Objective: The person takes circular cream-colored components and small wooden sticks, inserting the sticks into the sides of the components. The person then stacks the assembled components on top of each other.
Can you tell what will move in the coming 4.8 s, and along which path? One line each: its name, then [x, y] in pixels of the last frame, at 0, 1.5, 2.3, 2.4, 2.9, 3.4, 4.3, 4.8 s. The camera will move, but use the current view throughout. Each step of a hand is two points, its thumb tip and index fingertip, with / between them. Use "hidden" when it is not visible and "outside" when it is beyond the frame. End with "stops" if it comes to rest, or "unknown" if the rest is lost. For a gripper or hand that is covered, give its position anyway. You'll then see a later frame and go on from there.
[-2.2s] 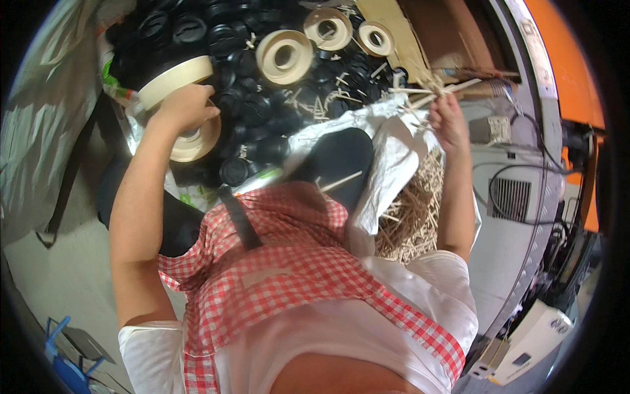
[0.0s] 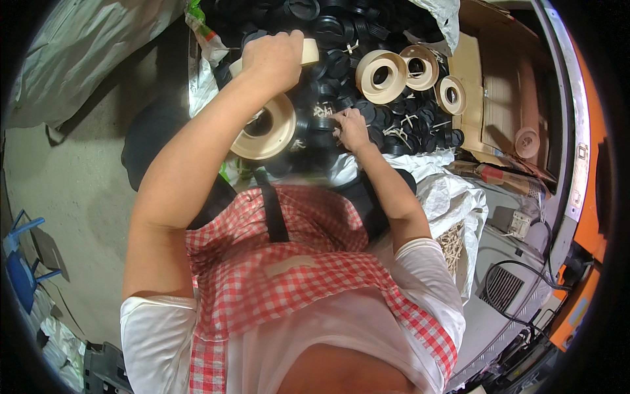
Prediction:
cream plastic ring: [276, 59] [275, 63] [274, 63] [274, 63] [271, 66] [273, 64] [297, 43] [309, 46]
bunch of cream sticks: [325, 111] [317, 125] [318, 126] [318, 127] [318, 130] [325, 126] [408, 100] [415, 108]
left hand: [294, 64]/[290, 46] [292, 67]/[293, 47] [297, 69]/[293, 50] [297, 70]/[293, 51] [294, 69]/[292, 52] [300, 65]/[293, 48] [301, 53]/[295, 27] [306, 57]/[302, 29]
right hand: [338, 130]/[328, 115] [329, 137]/[332, 110] [331, 137]/[337, 121] [330, 136]/[336, 122] [337, 134]/[329, 110] [342, 129]/[341, 115] [406, 100]/[404, 89] [422, 113]/[423, 104]

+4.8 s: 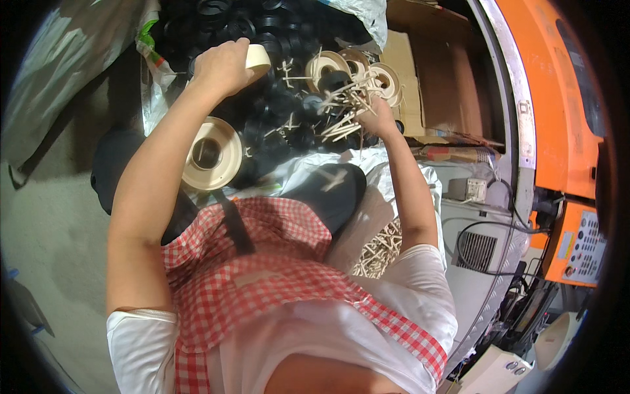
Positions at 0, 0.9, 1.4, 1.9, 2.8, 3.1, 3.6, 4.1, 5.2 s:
cream plastic ring: [246, 63] [239, 81] [221, 83] [245, 57] [275, 77] [217, 51] [231, 79] [237, 102] [202, 83]
cream plastic ring: [209, 154] [209, 154] [209, 154] [209, 154] [209, 154] [209, 154] [209, 154] [209, 154] [251, 119]
bunch of cream sticks: [349, 104] [458, 174] [406, 262] hidden hidden hidden hidden hidden hidden
black plastic cap: hidden hidden hidden hidden hidden hidden [277, 101] [250, 110] [202, 86]
left hand: [244, 73]/[239, 48] [247, 77]/[245, 47] [233, 76]/[232, 48] [244, 43]/[228, 26] [261, 100]/[257, 59] [235, 64]/[218, 38] [241, 78]/[239, 66] [252, 89]/[256, 84] [246, 86]/[246, 84]
right hand: [357, 108]/[357, 100] [448, 179]/[454, 166] [412, 266]/[424, 250] [268, 203]/[266, 187] [275, 86]/[261, 76] [266, 106]/[273, 89] [257, 104]/[276, 100] [252, 115]/[243, 92] [267, 118]/[268, 98]

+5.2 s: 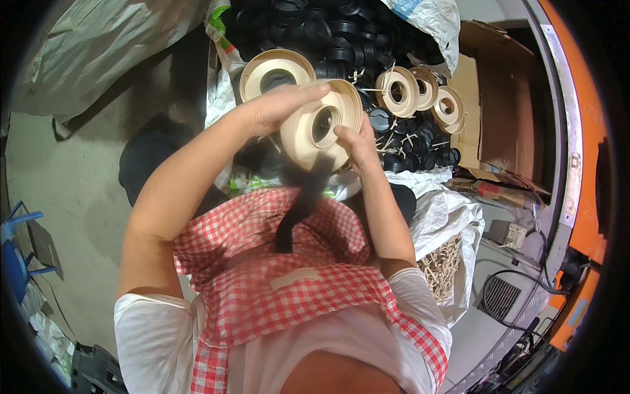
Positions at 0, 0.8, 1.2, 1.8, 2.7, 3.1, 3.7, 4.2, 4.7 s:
cream plastic ring: [322, 125] [320, 121] [330, 95] [285, 78] [245, 75] stops
cream plastic ring: [397, 92] [397, 92] [397, 92] [397, 92] [356, 124] [341, 135] [352, 124] [298, 84] [293, 103]
cream plastic ring: hidden hidden hidden hidden hidden hidden hidden [480, 108] [402, 92]
black plastic cap: hidden [331, 128] [307, 105] [281, 80] [282, 87] [282, 87] [282, 87] hidden hidden
black plastic cap: hidden hidden hidden hidden [392, 120] [350, 148] [326, 113] [304, 83] [294, 103]
left hand: [324, 92]/[322, 88] [338, 104]/[340, 96] [341, 114]/[340, 87] [266, 60]/[245, 47] [363, 127]/[362, 91] [364, 136]/[369, 119] [366, 140]/[366, 118] [278, 59]/[273, 40] [264, 72]/[278, 44]
right hand: [337, 127]/[341, 106] [325, 143]/[335, 137] [358, 98]/[332, 114] [368, 137]/[376, 108] [381, 123]/[401, 109] [345, 156]/[351, 124] [361, 134]/[355, 133] [397, 128]/[405, 115] [401, 121]/[405, 119]

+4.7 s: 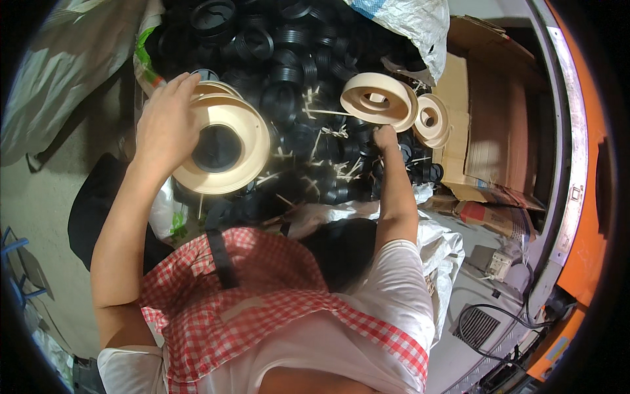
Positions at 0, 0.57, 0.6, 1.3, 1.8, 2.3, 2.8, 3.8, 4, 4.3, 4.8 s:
cream plastic ring: [219, 145] [197, 155] stops
cream plastic ring: [370, 137] [370, 137] [370, 137] [370, 137] [370, 137] [370, 137] [370, 137] [370, 137] [370, 137] [372, 108] [175, 187]
cream plastic ring: [377, 98] [324, 131] [305, 136] [302, 114] [300, 179] [305, 167] [313, 163] [303, 168] [257, 138] [222, 130] [214, 135]
black plastic cap: [217, 148] [203, 157] [203, 157] [203, 157] [203, 157] [203, 157] [203, 157] [203, 157] [203, 157] hidden hidden
black plastic cap: hidden hidden hidden [351, 142] [326, 171] [327, 157] [324, 160] [315, 167] [267, 138] [223, 131] [220, 133]
left hand: [184, 112]/[197, 74] [305, 145]/[306, 120] [306, 143]/[309, 121] [313, 158]/[314, 103] [310, 187]/[327, 154] [313, 186]/[324, 145] [309, 192]/[321, 151] [304, 176]/[307, 125] [243, 120]/[261, 70] [198, 87]/[212, 57] [288, 92]/[304, 63]
right hand: [375, 132]/[380, 129] [337, 176]/[338, 166] [319, 181]/[318, 167] [329, 154]/[345, 141] [308, 197]/[328, 188] [310, 181]/[342, 144] [315, 169]/[333, 152] [337, 153]/[328, 162] [344, 127]/[347, 128] [362, 126]/[368, 118] [317, 145]/[348, 110]

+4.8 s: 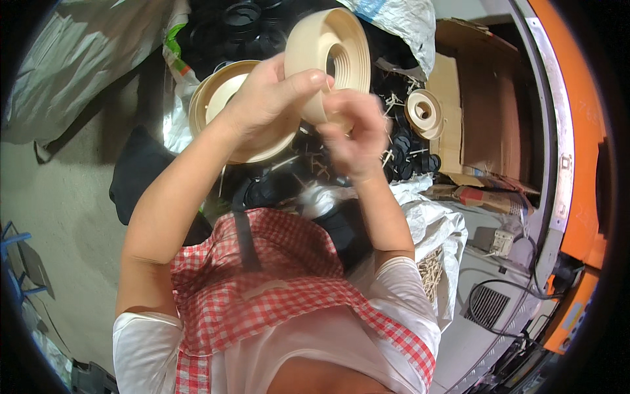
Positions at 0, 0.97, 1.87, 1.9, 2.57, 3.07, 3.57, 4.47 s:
cream plastic ring: [200, 110] [200, 110] [200, 110] [200, 110] [200, 110] [200, 110] [209, 107] [225, 101]
cream plastic ring: [328, 65] [324, 204] [322, 192] [319, 195] [330, 181] [330, 180] [331, 197] [199, 85]
cream plastic ring: [246, 110] [246, 110] [246, 110] [246, 110] [246, 110] [246, 110] [246, 110] [221, 99]
black plastic cap: hidden [339, 192] [338, 182] [337, 187] hidden hidden [331, 181] hidden
left hand: [325, 74]/[328, 59] [342, 181]/[353, 163] [337, 175]/[345, 160] [336, 174]/[344, 160] [341, 186]/[349, 158] [339, 186]/[344, 161] [325, 190]/[330, 167] [204, 126]/[189, 67]
right hand: [341, 117]/[363, 90] [341, 202]/[342, 197] [332, 190]/[344, 160] [330, 193]/[345, 159] [327, 192]/[353, 156] [334, 190]/[338, 172] [323, 198]/[322, 195] [250, 103]/[247, 105]

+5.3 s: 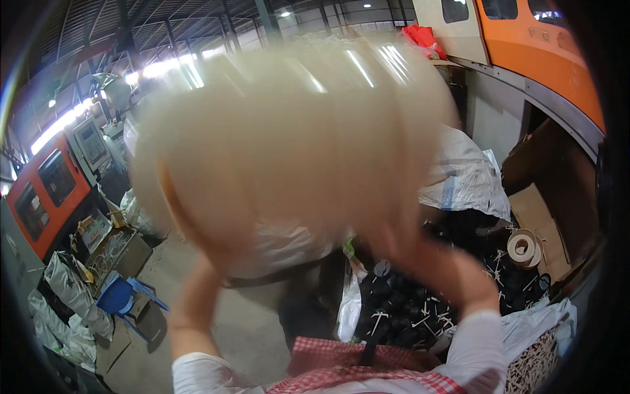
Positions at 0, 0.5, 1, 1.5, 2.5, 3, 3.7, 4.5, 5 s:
cream plastic ring: [522, 246] [522, 246] [522, 246] [522, 256] [386, 260] [387, 258] [390, 255] [392, 250] [397, 259]
left hand: [224, 145]/[191, 102] [319, 203]/[318, 184] [392, 308]/[396, 295] [394, 306]/[402, 292] [386, 255]/[386, 252] [391, 259]/[385, 253] [396, 255]/[389, 247] [397, 251]/[389, 242] [403, 260]/[397, 248]
right hand: [306, 150]/[343, 74] [417, 226]/[416, 215] [497, 275]/[505, 265] [524, 269]/[528, 271] [450, 222]/[458, 218] [462, 205]/[468, 195] [448, 274]/[458, 260] [452, 262]/[456, 250] [457, 294]/[468, 284]

